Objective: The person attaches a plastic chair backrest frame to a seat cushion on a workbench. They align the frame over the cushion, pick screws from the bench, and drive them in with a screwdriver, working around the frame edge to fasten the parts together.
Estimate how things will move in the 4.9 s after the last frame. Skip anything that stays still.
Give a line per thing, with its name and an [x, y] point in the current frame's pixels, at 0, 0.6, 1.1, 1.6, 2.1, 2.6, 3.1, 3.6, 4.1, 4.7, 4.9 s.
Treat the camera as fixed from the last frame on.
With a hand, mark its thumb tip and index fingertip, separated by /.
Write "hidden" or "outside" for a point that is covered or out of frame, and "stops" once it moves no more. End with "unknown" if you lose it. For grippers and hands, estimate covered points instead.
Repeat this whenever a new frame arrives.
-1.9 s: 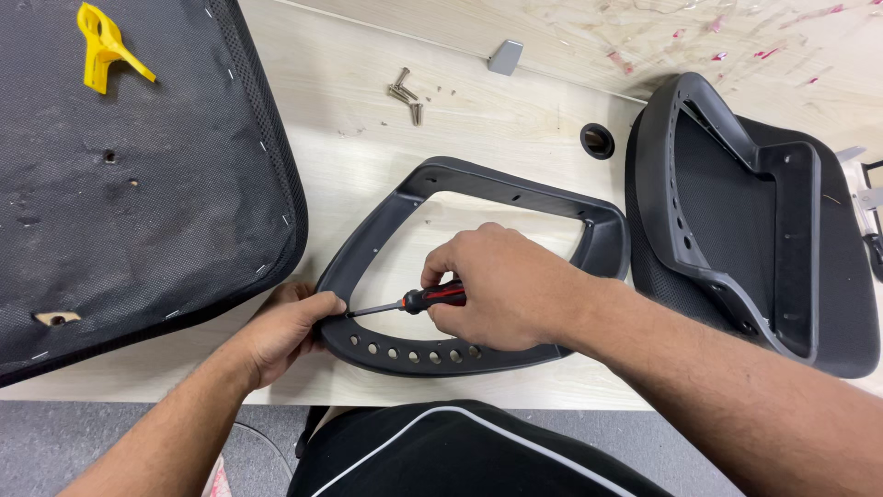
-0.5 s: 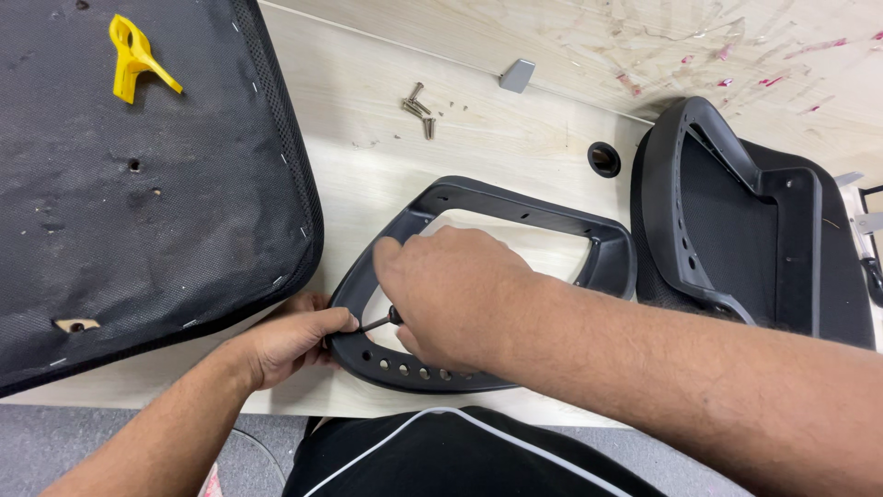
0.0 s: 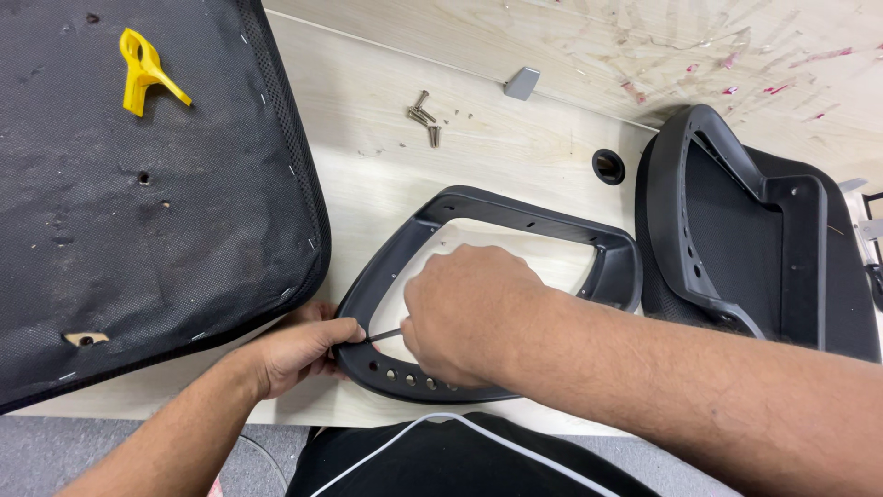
red and black screwdriver: [395, 333] [418, 320] [452, 317] [392, 301] [366, 311] [363, 319] [441, 250] [436, 252] [451, 242] stops
left hand: [361, 328]/[361, 337] [367, 328]/[376, 339] [359, 344]/[352, 332] [362, 345]/[354, 302] [366, 349]/[367, 323] [366, 344]/[369, 316] [364, 299]/[352, 279] [365, 293]/[359, 281] [363, 298]/[351, 287] [361, 301]/[357, 298] [363, 304]/[358, 303]
right hand: [423, 330]/[473, 341] [432, 349]/[466, 316] [471, 343]/[507, 317] [386, 333]/[410, 346] [380, 342]/[394, 350] [384, 348]/[394, 353] [436, 274]/[454, 287] [442, 267]/[450, 266] [450, 257]/[461, 270] [456, 257]/[460, 258] [459, 261]/[464, 264]

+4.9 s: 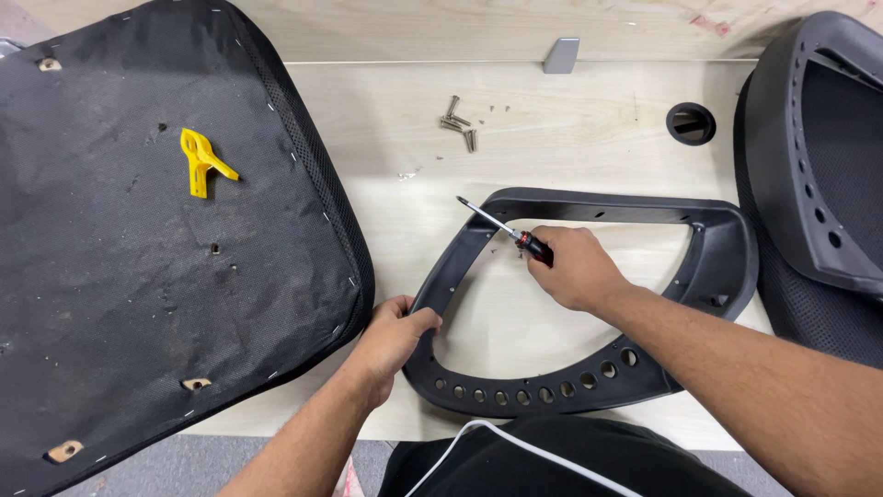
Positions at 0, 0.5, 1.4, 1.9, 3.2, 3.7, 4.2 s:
red and black screwdriver: [523, 239] [538, 268] [559, 319] [514, 353] [507, 327] [505, 340] [501, 343]
black plastic armrest frame: [577, 301] [562, 296] [532, 294] [549, 277] [557, 252] [566, 264] [567, 262]
left hand: [438, 319]/[435, 318] [439, 299]/[449, 306] [406, 282]/[448, 285] [410, 255]/[444, 270] [371, 274]/[440, 269] [433, 310]/[441, 291] [430, 311]/[434, 285]
right hand: [530, 259]/[537, 260] [525, 288]/[539, 295] [542, 349]/[585, 358] [529, 409]/[535, 371] [506, 389]/[514, 335] [514, 396]/[538, 366] [514, 393]/[534, 375]

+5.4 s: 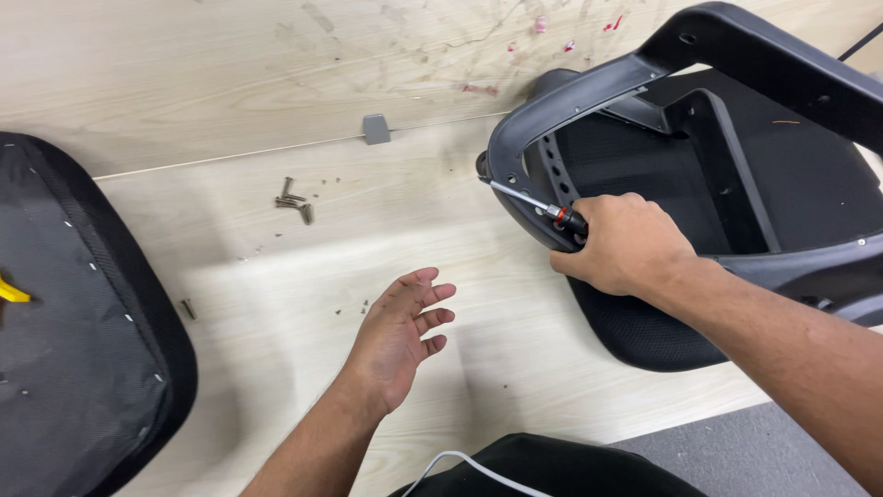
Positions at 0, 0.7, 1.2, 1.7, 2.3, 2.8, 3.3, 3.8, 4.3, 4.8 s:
red and black screwdriver: [560, 214] [595, 181] [609, 197] [625, 171] [532, 280] [470, 326] [399, 368] [371, 388] [373, 391] [373, 382]
black plastic armrest frame: [704, 166] [702, 175] [704, 186] [703, 174] [672, 179] stops
left hand: [425, 287]/[439, 276] [444, 299]/[456, 290] [430, 305]/[440, 296] [417, 317]/[427, 309] [399, 330]/[406, 318] [324, 340]/[331, 321] [204, 321]/[214, 305] [325, 402]/[339, 354] [331, 395]/[343, 384] [340, 386]/[343, 379]
right hand: [561, 263]/[592, 256] [587, 230]/[614, 225] [584, 210]/[627, 241] [599, 190]/[643, 196] [521, 298]/[557, 301] [458, 346]/[494, 361] [392, 390]/[417, 391] [368, 413]/[391, 390] [396, 350]/[420, 282] [359, 309]/[357, 270]

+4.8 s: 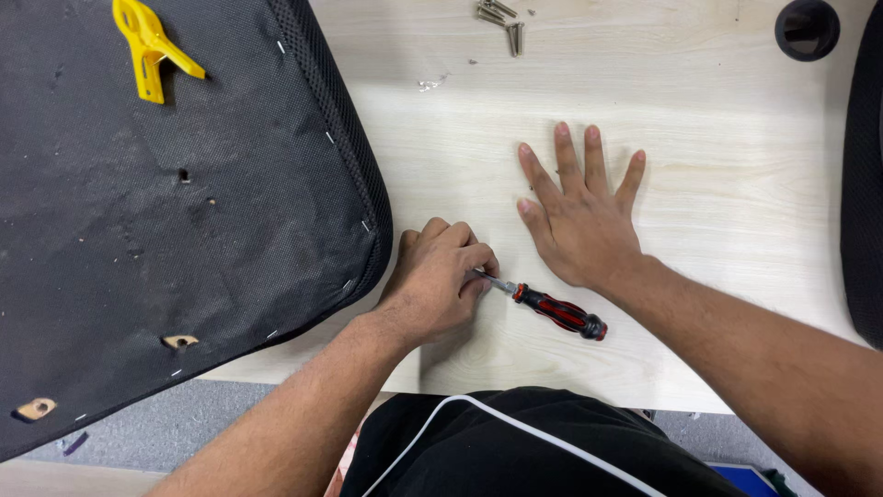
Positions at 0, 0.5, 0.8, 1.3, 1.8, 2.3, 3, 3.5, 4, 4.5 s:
red and black screwdriver: [527, 295] [530, 298] [531, 296] [528, 291] [532, 289] [537, 296] [542, 302] [547, 302] [553, 291] [612, 312]
bunch of tiny screws: [547, 191] [547, 191] [547, 191] [547, 191] [508, 35] [518, 38] [511, 41] [528, 34] stops
left hand: [488, 289]/[489, 281] [495, 291]/[496, 288] [497, 290]/[500, 288] [496, 287]/[496, 289] [498, 285]/[498, 281] [503, 287]/[502, 286] [506, 300]/[502, 296] [508, 302]/[504, 289] [516, 285]/[500, 286] [315, 277]/[399, 259]
right hand: [524, 202]/[525, 149] [514, 115]/[518, 56] [488, 90]/[488, 24] [520, 81]/[551, 9] [483, 128]/[501, 61] [453, 129]/[470, 66] [497, 111]/[518, 49] [526, 214]/[539, 157] [570, 323]/[585, 300] [640, 345]/[643, 342]

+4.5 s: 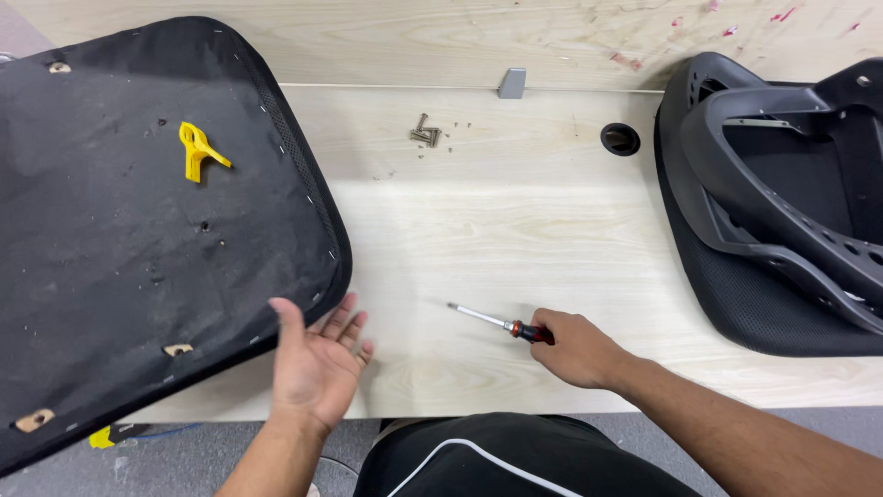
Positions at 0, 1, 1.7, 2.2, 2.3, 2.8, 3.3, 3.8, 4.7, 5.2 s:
red and black screwdriver: [515, 329] [469, 259] [377, 215] [374, 210] [369, 208] [441, 248] [576, 303] [650, 329] [599, 273] [558, 242]
black seat cushion with stapled underside: [145, 235] [85, 248] [93, 236] [144, 251] [144, 253] [202, 267] [329, 278] [421, 306] [453, 290] [453, 290]
yellow spring clamp: [197, 150] [197, 150] [197, 150] [197, 150] [197, 150] [197, 150] [197, 150] [197, 150] [197, 150] [549, 238]
silver bolt with washer: hidden outside outside outside outside outside outside outside outside [374, 230]
left hand: [272, 299]/[341, 297] [308, 316]/[342, 365] [32, 283]/outside outside outside outside [144, 269]/[153, 294] [238, 287]/[238, 316] [343, 241]/[327, 211] [377, 245]/[376, 229]
right hand: [538, 350]/[543, 350] [469, 286]/[478, 296] [342, 233]/[369, 255] [344, 217]/[364, 244] [341, 216]/[360, 241] [401, 267]/[431, 277] [552, 299]/[553, 322] [624, 325]/[620, 349] [577, 288]/[606, 296] [541, 257]/[577, 239]

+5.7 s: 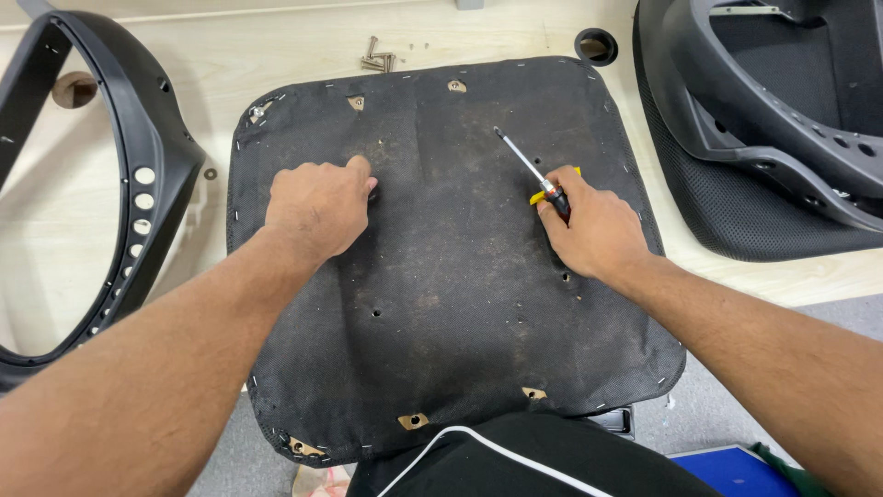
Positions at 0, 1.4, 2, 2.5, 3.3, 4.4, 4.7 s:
red and black screwdriver: [550, 191] [565, 214] [574, 161] [590, 79] [564, 136] [634, 264] [646, 226]
black seat cushion with stapled underside: [450, 253] [450, 253] [450, 253] [450, 253] [450, 253] [483, 236] [486, 225]
yellow spring clamp: [552, 188] [558, 226] [550, 149] [534, 44] [546, 29] stops
silver bolt with washer: hidden [418, 251] [331, 62] hidden hidden hidden hidden
left hand: [370, 183]/[349, 193] [411, 242]/[404, 258] [324, 63]/[323, 68] [310, 74]/[317, 68] [369, 151]/[349, 102] [387, 283]/[352, 240] [394, 307]/[353, 263]
right hand: [542, 206]/[550, 189] [533, 249]/[583, 211] [548, 191]/[570, 162] [544, 57]/[561, 69] [553, 164]/[563, 134] [624, 290]/[652, 271] [636, 252]/[665, 231]

